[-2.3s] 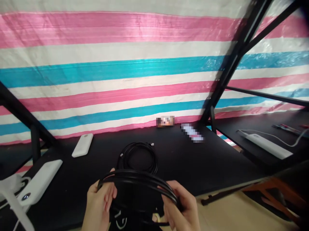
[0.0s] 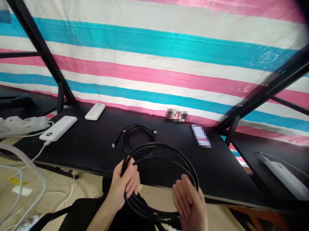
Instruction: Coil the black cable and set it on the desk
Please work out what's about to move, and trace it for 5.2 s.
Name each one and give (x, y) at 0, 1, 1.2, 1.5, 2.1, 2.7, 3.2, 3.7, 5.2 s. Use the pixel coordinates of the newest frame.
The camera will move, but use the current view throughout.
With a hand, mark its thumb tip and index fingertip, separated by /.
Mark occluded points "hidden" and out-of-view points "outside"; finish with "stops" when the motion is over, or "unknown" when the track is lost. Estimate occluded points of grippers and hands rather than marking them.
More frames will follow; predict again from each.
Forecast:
coiled black cable: (160, 181) (142, 158) (143, 163) (145, 167) (146, 173) (153, 157) (135, 159) (131, 170) (113, 175)
left hand: (135, 163)/(134, 174) (130, 147)/(132, 145) (132, 150)/(134, 152) (132, 155)/(132, 167) (138, 164)/(139, 158) (125, 152)/(127, 152) (109, 159)/(116, 155) (110, 162)/(109, 175) (98, 165)/(93, 171)
right hand: (185, 179)/(183, 193) (158, 150)/(164, 146) (156, 152)/(165, 145) (156, 157)/(160, 158) (154, 163)/(150, 160) (172, 155)/(172, 154) (153, 153)/(149, 161) (145, 158)/(150, 148) (124, 156)/(124, 154)

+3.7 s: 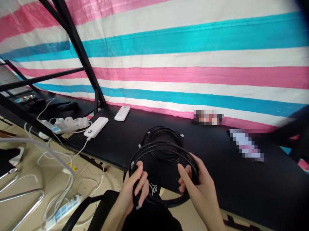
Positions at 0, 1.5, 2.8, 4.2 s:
coiled black cable: (164, 175) (145, 177) (165, 143) (165, 144)
left hand: (143, 163)/(142, 176) (131, 164)/(126, 169) (153, 137)/(150, 150) (145, 148)/(142, 158)
right hand: (180, 165)/(182, 153) (156, 159)/(154, 157) (181, 145)/(183, 139) (191, 150)/(196, 148)

